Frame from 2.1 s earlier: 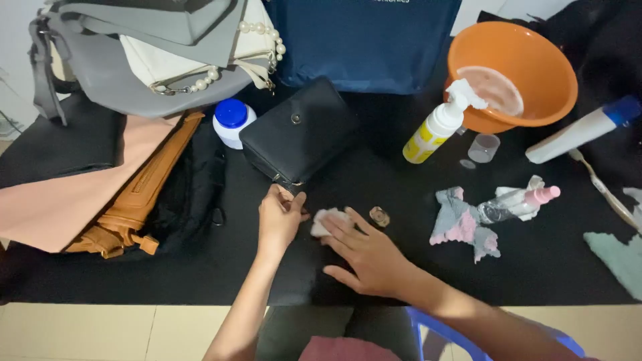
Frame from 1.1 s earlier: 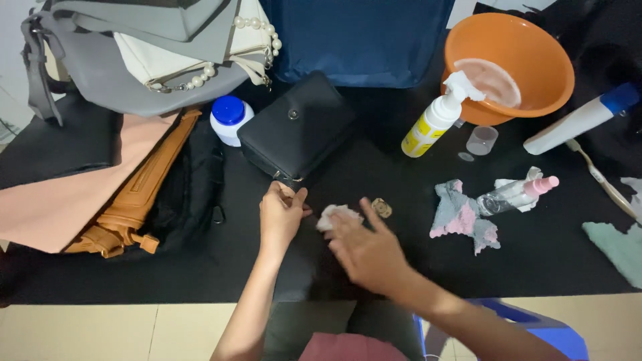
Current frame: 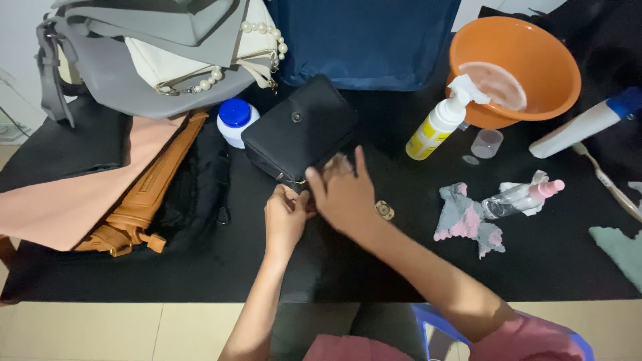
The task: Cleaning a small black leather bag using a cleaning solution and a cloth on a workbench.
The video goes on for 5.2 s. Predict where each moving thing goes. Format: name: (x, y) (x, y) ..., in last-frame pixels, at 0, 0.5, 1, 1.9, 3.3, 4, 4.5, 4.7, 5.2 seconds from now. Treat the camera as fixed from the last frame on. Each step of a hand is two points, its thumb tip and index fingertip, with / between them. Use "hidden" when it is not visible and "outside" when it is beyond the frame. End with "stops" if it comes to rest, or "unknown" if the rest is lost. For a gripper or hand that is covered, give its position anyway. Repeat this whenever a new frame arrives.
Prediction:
crumpled white wipe: (338, 165) (314, 192) (359, 156) (349, 164) (375, 152) (351, 193) (381, 190) (395, 163) (361, 161)
left hand: (305, 195)/(300, 198) (291, 186)/(302, 192) (318, 194)/(300, 196) (315, 202)/(302, 195) (315, 202)/(301, 196) (313, 201)/(301, 196) (314, 202)/(301, 196) (316, 201)/(301, 196) (307, 192)/(301, 194)
right hand: (304, 174)/(325, 167) (309, 208)/(300, 203) (345, 173)/(346, 163) (339, 186)/(339, 169) (363, 173)/(362, 159) (342, 229)/(338, 200) (381, 220)/(368, 199) (393, 181)/(385, 169) (360, 175)/(352, 166)

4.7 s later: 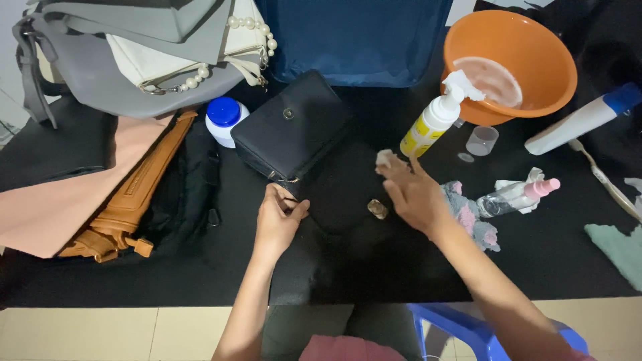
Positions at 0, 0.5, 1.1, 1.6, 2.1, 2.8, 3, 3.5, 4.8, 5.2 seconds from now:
crumpled white wipe: (387, 161) (352, 160) (364, 146) (365, 169) (351, 153) (318, 215) (351, 163) (350, 141) (384, 167) (345, 212)
left hand: (307, 202)/(292, 196) (298, 192)/(293, 194) stops
right hand: (385, 180)/(377, 167) (351, 175)/(344, 165) (354, 161)/(359, 151) (351, 194)/(355, 175) (328, 180)/(337, 156) (306, 262)/(308, 226) (340, 186)/(343, 169) (339, 165)/(340, 145) (394, 193)/(375, 174) (350, 254)/(340, 221)

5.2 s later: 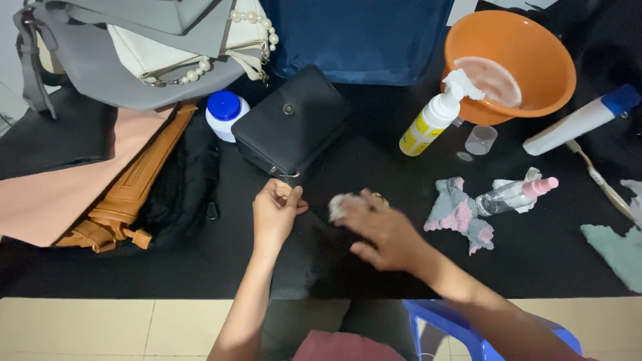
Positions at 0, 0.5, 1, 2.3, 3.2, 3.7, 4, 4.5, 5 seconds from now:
crumpled white wipe: (344, 208) (328, 191) (315, 198) (342, 169) (382, 164) (367, 148) (327, 171) (307, 173) (345, 139)
right hand: (349, 250)/(340, 217) (324, 222)/(319, 199) (308, 227)/(310, 214) (326, 206)/(329, 173) (370, 185)/(373, 168) (353, 168)/(355, 154) (323, 200)/(321, 183) (308, 186)/(307, 174) (333, 157)/(336, 141)

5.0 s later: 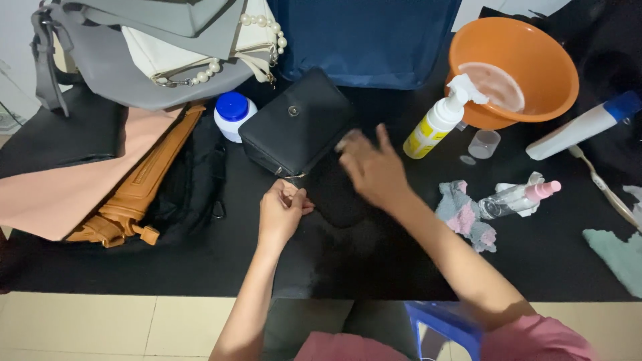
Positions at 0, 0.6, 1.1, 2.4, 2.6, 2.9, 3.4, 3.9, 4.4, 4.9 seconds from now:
crumpled white wipe: (350, 141) (364, 146) (332, 173) (326, 196) (364, 150) (328, 203) (339, 192) (368, 170) (359, 142) (380, 148)
right hand: (339, 158)/(341, 143) (352, 173)/(353, 150) (331, 207)/(323, 184) (327, 229)/(323, 200) (352, 181)/(357, 158) (331, 235)/(327, 209) (339, 227)/(340, 199) (360, 201)/(364, 172) (350, 165)/(354, 149) (363, 175)/(372, 150)

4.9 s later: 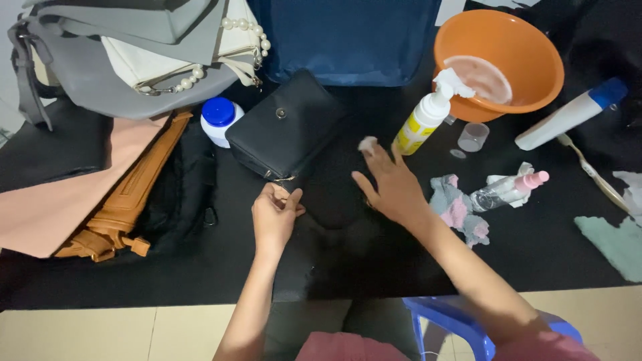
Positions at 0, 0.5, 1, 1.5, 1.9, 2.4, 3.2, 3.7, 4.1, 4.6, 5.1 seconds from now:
crumpled white wipe: (368, 146) (406, 214) (505, 240) (519, 236) stops
larger grey and pink cloth: (449, 203) (449, 203) (449, 203) (447, 204) (457, 200) (477, 194) (468, 243) hidden hidden hidden hidden
smaller grey and pink cloth: (475, 230) (475, 230) (475, 230) (475, 230) (475, 230) (441, 236) (454, 212) (463, 221) stops
right hand: (352, 174)/(361, 149) (412, 224)/(412, 213) (521, 237)/(515, 232) (451, 216)/(442, 206) (481, 180)/(469, 178) (474, 171)/(469, 189) (456, 229)/(463, 236) outside/(541, 48) (534, 11)/(539, 34) (534, 25)/(540, 37) (540, 26)/(552, 33)

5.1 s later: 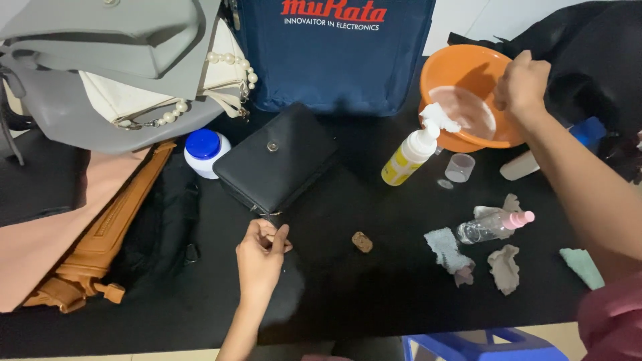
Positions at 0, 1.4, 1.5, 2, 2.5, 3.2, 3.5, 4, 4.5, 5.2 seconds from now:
larger grey and pink cloth: hidden (342, 255) (328, 284) (345, 291) (332, 272) (321, 277) (327, 257) (306, 205) (285, 223) (303, 254)
left hand: (285, 226)/(278, 236) (313, 246)/(320, 246) (308, 240)/(310, 237) (305, 272)/(316, 264) (303, 262)/(327, 253) (319, 266)/(322, 258) (300, 253)/(287, 245) (264, 211)/(270, 214) (270, 211)/(278, 220) (267, 214)/(276, 221)
right hand: (520, 64)/(531, 71) (365, 247)/(358, 217) (341, 290)/(336, 233) (403, 271)/(389, 254) (354, 270)/(351, 260) (339, 283)/(338, 256) (341, 252)/(325, 250) (283, 241)/(292, 204) (285, 262)/(273, 232) (313, 287)/(299, 271)

